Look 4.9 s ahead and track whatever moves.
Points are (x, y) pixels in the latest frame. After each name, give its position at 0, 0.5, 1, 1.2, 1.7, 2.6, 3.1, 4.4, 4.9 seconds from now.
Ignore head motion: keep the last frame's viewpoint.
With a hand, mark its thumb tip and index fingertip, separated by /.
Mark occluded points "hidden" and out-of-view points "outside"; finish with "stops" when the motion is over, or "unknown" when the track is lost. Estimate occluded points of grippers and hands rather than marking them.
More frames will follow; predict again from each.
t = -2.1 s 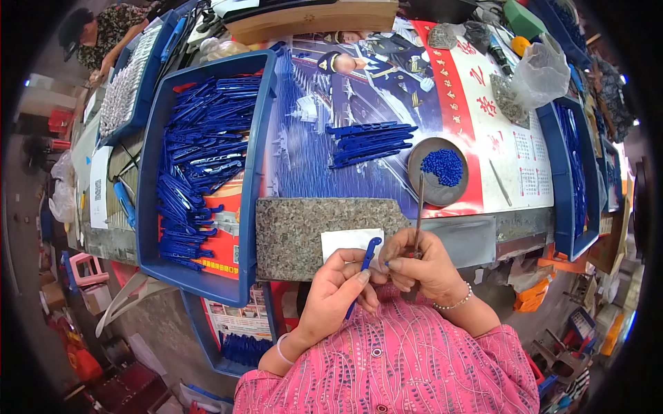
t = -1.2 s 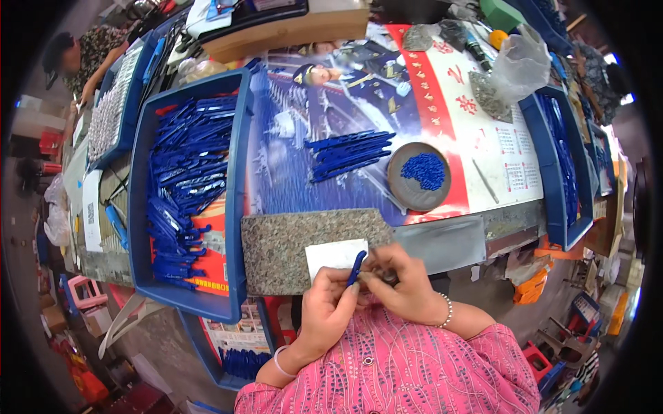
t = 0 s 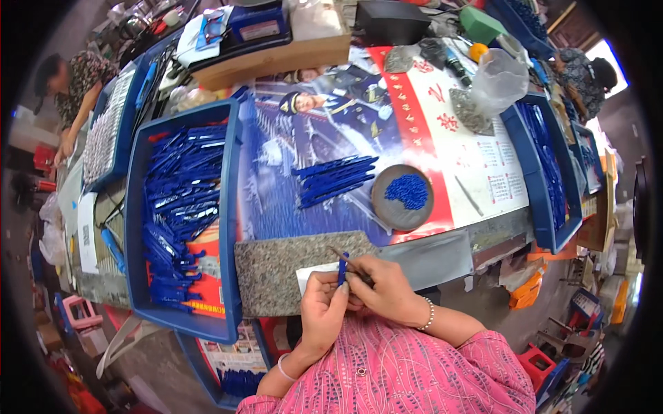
blue plastic hooked strip: (341, 277) (322, 272) (306, 277) (305, 279) (299, 295) (326, 284) (328, 289) (342, 292) (344, 294)
thin metal file with dark handle: (355, 268) (388, 246) (327, 240) (314, 242) (313, 261) (394, 246) (386, 247) (384, 259) (375, 276)
tiny blue plastic bead: (346, 255) (333, 242) hidden hidden hidden hidden hidden (354, 288) hidden
left hand: (345, 285)/(341, 278) (324, 279)/(323, 271) (307, 280)/(307, 273) (306, 284)/(306, 277) (300, 299)/(300, 292) (326, 287)/(327, 279) (327, 295)/(326, 286) (342, 300)/(342, 288) (346, 304)/(344, 293)
right hand: (352, 277)/(355, 269) (375, 256)/(376, 250) (342, 252)/(343, 241) (337, 247)/(339, 239) (345, 256)/(339, 244) (376, 279)/(375, 274) (367, 285)/(363, 280) (361, 289)/(361, 282) (353, 295)/(358, 283)

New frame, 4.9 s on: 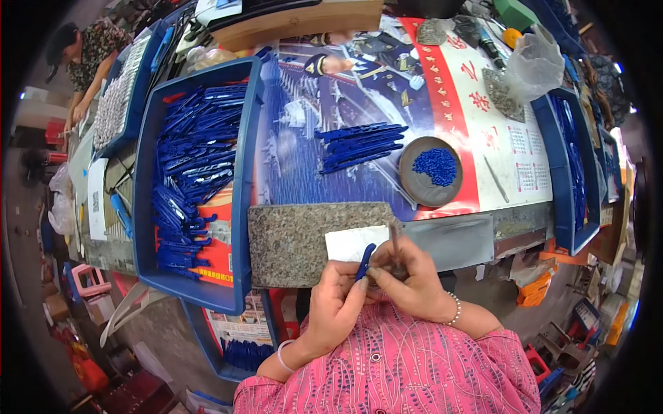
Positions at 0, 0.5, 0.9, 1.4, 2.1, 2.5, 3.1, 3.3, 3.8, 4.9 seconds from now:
blue plastic hooked strip: (362, 270) (364, 273) (366, 270) (363, 271) (358, 268) (362, 270) (363, 270) (370, 272) (372, 284) hidden
thin metal file with dark handle: (397, 254) (380, 266) (379, 265) (368, 260) (371, 252) (372, 255) (378, 243) (383, 241) (387, 246) (394, 227)
left hand: (363, 282)/(361, 270) (366, 285)/(359, 274) (369, 283)/(363, 274) (366, 283)/(360, 274) (362, 280)/(354, 270) (367, 282)/(359, 272) (365, 285)/(360, 277) (370, 288)/(366, 280) (369, 292)/(368, 283) (374, 260)/(377, 261)
right hand: (372, 272)/(378, 260) (378, 276)/(383, 257) (376, 277)/(381, 269) (375, 273)/(381, 265) (371, 271)/(377, 264) (375, 272)/(379, 263) (374, 272)/(375, 261) (376, 275)/(370, 260) (379, 272)/(374, 267) (399, 246)/(390, 246)

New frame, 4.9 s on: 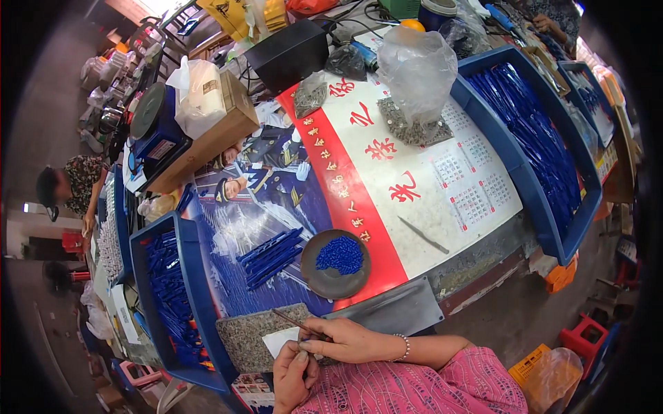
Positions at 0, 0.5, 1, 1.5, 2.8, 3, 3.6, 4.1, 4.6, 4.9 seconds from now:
blue plastic hooked strip: hidden hidden (304, 347) (303, 346) (307, 347) (306, 352) (309, 370) (307, 377) (316, 382) (316, 380)
thin metal file with dark handle: (305, 327) (300, 337) (316, 145) (308, 134) (308, 151) (324, 286) (322, 347) (321, 358) (333, 359) (328, 355)
left hand: (301, 352)/(306, 352) (299, 358)/(301, 358) (302, 350)/(306, 350) (301, 349)/(305, 350) (304, 353)/(307, 355) (303, 358)/(307, 360) (308, 380)/(311, 369) (307, 383)/(303, 372) (315, 388)/(315, 380) (318, 387)/(316, 378)
right hand: (303, 346)/(309, 341) (300, 356)/(301, 347) (333, 152)/(323, 127) (323, 135)/(321, 116) (320, 166)/(318, 153) (322, 309)/(311, 293) (311, 366)/(307, 357) (312, 385)/(304, 361) (317, 384)/(318, 368) (317, 373)/(316, 364)

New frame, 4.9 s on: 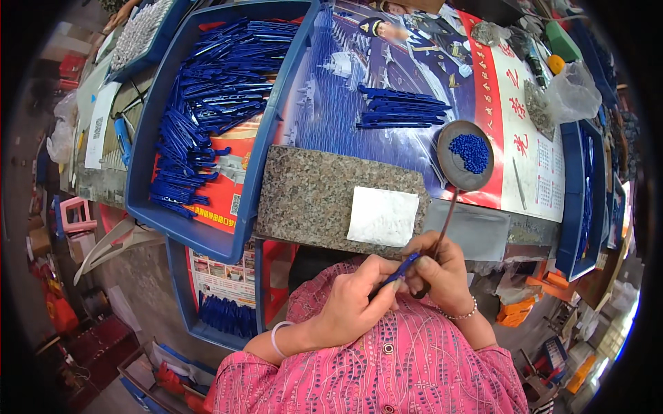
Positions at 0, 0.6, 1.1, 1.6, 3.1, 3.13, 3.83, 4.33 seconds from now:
blue plastic hooked strip: (397, 273) (379, 255) (375, 247) (375, 250) (377, 260) (378, 262) (372, 271) (370, 274)
thin metal file with dark handle: (439, 241) (427, 224) (416, 240) (406, 262) (439, 248) (439, 246) (416, 243) (411, 244)
left hand: (393, 285)/(394, 271) (374, 268)/(381, 262) (371, 261)/(381, 264) (374, 262)/(384, 270) (367, 269)/(379, 271) (367, 271)/(378, 271) (366, 271)/(378, 283) (366, 268)/(376, 281)
right hand: (411, 262)/(405, 252) (414, 233)/(405, 223) (411, 249)/(401, 234) (400, 258)/(389, 243) (413, 262)/(409, 250) (412, 263)/(408, 249) (387, 269)/(381, 244) (386, 267)/(381, 243)

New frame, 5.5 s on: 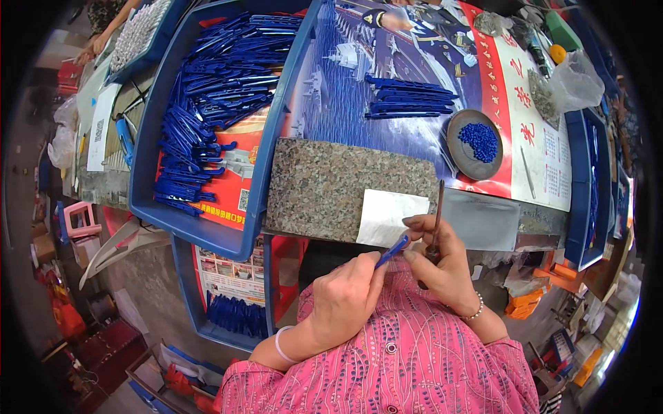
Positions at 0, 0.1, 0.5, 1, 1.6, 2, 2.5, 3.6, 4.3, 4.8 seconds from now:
blue plastic hooked strip: (386, 257) (386, 256) (389, 252) (398, 249) (390, 249) (389, 248) (417, 251) (407, 233) (401, 237) (398, 240)
thin metal file with dark handle: (435, 233) (443, 227) (455, 226) (457, 229) (475, 239) (516, 175) (505, 161) stops
flat silver metal blade: (528, 173) (528, 173) (528, 173) (528, 173) (528, 173) (528, 173) (528, 173) (547, 213) (462, 239) (446, 234)
left hand: (383, 267)/(376, 260) (384, 266)/(377, 261) (388, 264)/(380, 257) (386, 266)/(385, 252) (389, 261)/(385, 256) (380, 259)/(390, 259) (406, 266)/(405, 246) (399, 248)/(398, 231) (392, 252)/(389, 238) (391, 253)/(387, 245)
right hand: (408, 256)/(411, 222) (420, 249)/(422, 216) (436, 246)/(439, 216) (434, 250)/(435, 226) (453, 243)/(438, 249) (503, 190)/(508, 172) (529, 175)/(536, 157) (557, 191)/(553, 180) (434, 243)/(434, 234) (418, 242)/(421, 235)

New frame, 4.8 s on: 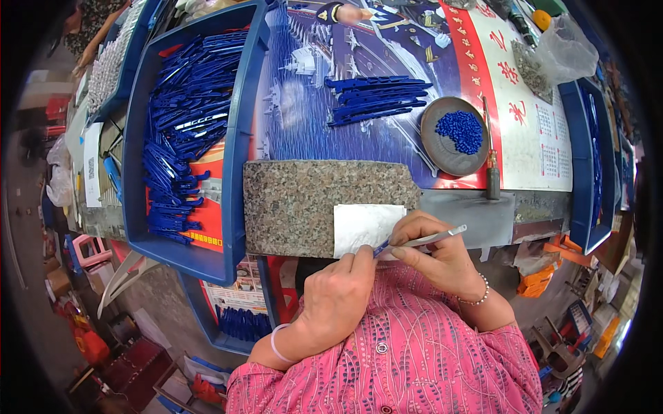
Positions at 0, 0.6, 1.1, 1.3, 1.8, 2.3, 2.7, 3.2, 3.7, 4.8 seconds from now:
flat silver metal blade: (430, 239) (421, 238) (424, 235) (423, 234) (423, 233) (420, 248) (441, 234) (420, 236) (419, 235) (515, 144)
right hand: (396, 253)/(400, 245) (395, 253)/(397, 247) (395, 251)/(398, 245) (395, 251)/(397, 245) (395, 251)/(397, 245) (389, 257)/(392, 249) (405, 250)/(407, 244) (394, 252)/(395, 246) (391, 253)/(395, 246) (512, 164)/(520, 142)

